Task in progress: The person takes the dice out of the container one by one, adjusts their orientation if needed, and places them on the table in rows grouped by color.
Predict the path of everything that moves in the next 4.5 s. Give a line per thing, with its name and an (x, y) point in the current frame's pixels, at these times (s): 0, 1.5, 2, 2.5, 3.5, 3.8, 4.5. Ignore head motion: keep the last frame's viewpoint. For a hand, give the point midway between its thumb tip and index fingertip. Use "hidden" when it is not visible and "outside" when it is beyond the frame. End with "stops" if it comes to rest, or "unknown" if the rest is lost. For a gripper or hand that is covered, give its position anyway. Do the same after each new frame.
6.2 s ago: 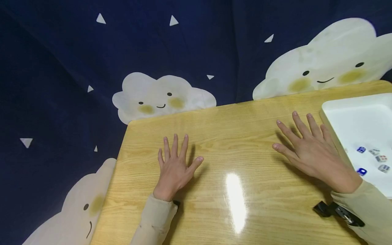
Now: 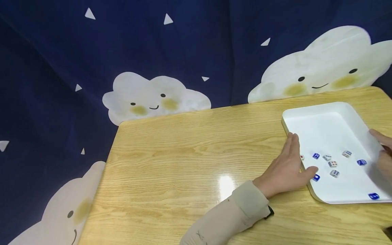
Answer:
white plastic tray: hidden (265, 147) (249, 148) (238, 148) (221, 149) stops
blue die: hidden (282, 158) (265, 159) (253, 158) (238, 160) stops
blue die: hidden (286, 186) (266, 187) (254, 185) (235, 186) stops

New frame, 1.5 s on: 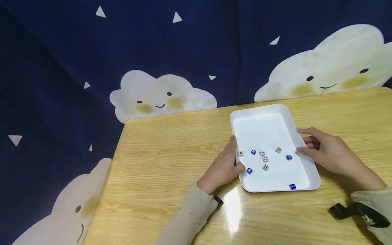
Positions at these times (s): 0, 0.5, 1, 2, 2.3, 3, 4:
white plastic tray: (272, 147) (255, 148) (244, 147) (227, 149) stops
blue die: (289, 158) (272, 159) (260, 158) (244, 159) stops
blue die: (293, 186) (273, 187) (260, 185) (241, 185) stops
left hand: (238, 149) (223, 150) (212, 149) (201, 144) (199, 135) (200, 133) (199, 137)
right hand: (297, 139) (280, 140) (269, 140) (253, 139) stops

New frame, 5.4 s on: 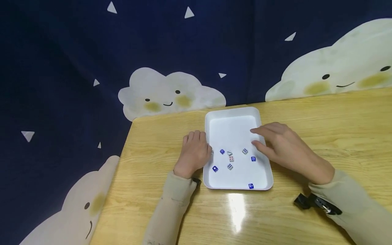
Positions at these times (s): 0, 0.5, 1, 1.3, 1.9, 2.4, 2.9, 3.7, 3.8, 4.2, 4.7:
blue die: (254, 159) (254, 159) (254, 159) (253, 158) (252, 160) (251, 158) (258, 148) (274, 131) (276, 131) (280, 127) (281, 128)
right hand: (254, 138) (246, 151) (250, 157) (251, 157) (251, 161) (251, 159) (257, 149) (272, 133) (273, 132) (277, 129) (279, 129)

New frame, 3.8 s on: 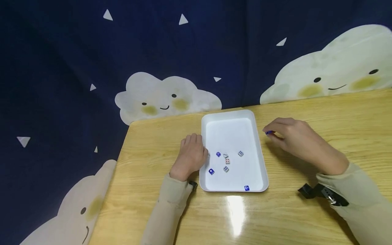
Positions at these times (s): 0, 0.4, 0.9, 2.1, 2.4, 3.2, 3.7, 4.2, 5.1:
blue die: (269, 133) (273, 129) (275, 130) (277, 130) (277, 130) (276, 133) stops
right hand: (267, 134) (271, 131) (273, 131) (275, 131) (275, 131) (274, 134) (274, 134) (273, 134) (268, 136)

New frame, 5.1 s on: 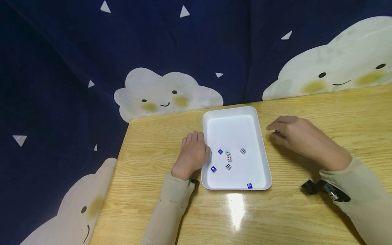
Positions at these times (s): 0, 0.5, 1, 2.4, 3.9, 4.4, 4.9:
blue die: (249, 186) (249, 186) (249, 186) (249, 185) (246, 178) stops
right hand: (271, 133) (262, 143) (251, 157) (247, 185) (246, 180) stops

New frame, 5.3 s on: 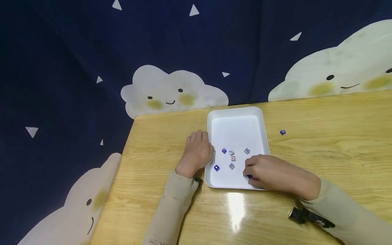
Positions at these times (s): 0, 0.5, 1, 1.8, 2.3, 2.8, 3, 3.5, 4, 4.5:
blue die: (250, 176) (249, 176) (248, 176) (254, 163) (259, 158) (264, 151) (266, 149) (271, 145) (275, 141) (282, 136)
right hand: (249, 178) (248, 178) (247, 176) (253, 165) (259, 159) (263, 154) (265, 151) (269, 147) (273, 144) (280, 138)

